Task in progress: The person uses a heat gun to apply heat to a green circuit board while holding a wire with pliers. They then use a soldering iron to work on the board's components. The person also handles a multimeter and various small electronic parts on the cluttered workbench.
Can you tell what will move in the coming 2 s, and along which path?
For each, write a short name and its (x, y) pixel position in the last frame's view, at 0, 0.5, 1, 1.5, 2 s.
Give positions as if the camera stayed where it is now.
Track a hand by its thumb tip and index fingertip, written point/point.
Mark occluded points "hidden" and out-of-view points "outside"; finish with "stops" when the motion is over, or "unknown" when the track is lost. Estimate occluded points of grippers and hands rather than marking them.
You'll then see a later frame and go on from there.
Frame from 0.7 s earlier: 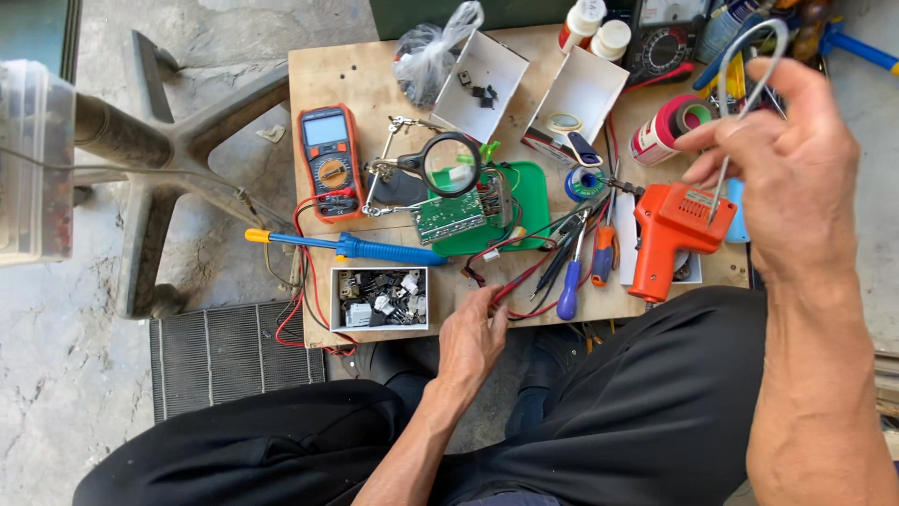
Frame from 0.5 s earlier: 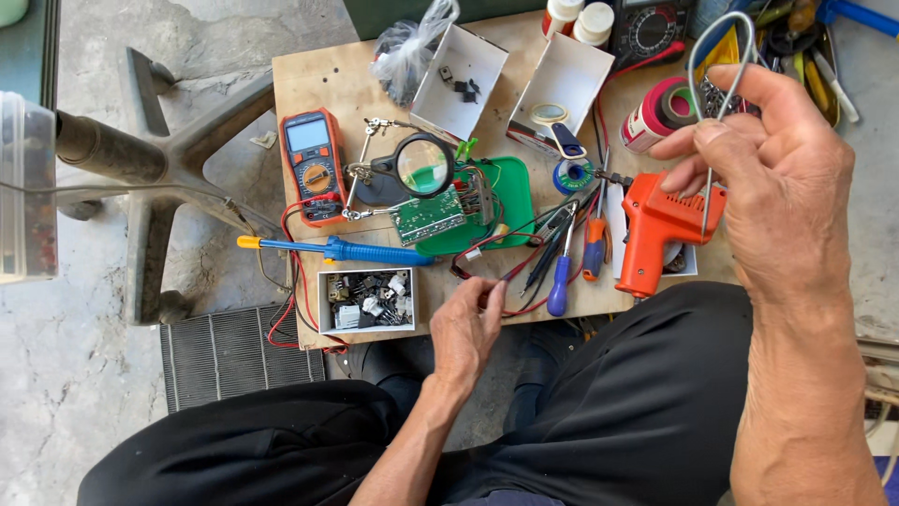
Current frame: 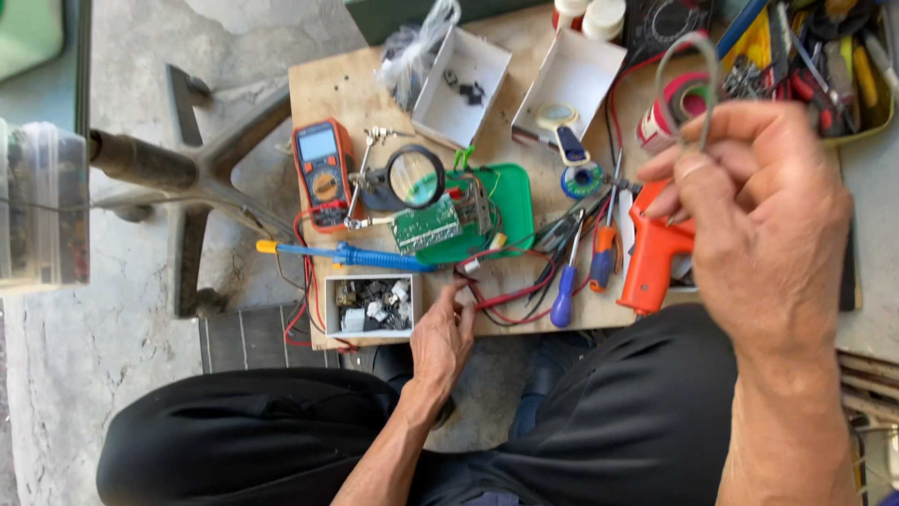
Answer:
bent gray wire loop: (687, 96) (677, 100) (637, 147) (533, 243) (522, 246)
green circuit board: (426, 226) (426, 226) (426, 226) (428, 216) (421, 208)
left hand: (470, 307)/(465, 286) (490, 189)/(488, 170) (368, 249)/(366, 243) (397, 234)/(403, 242) (383, 220)/(388, 231)
right hand: (687, 146)/(693, 137) (693, 156)/(690, 131) (665, 192)/(663, 175) (537, 272)/(541, 245) (539, 257)/(537, 246)

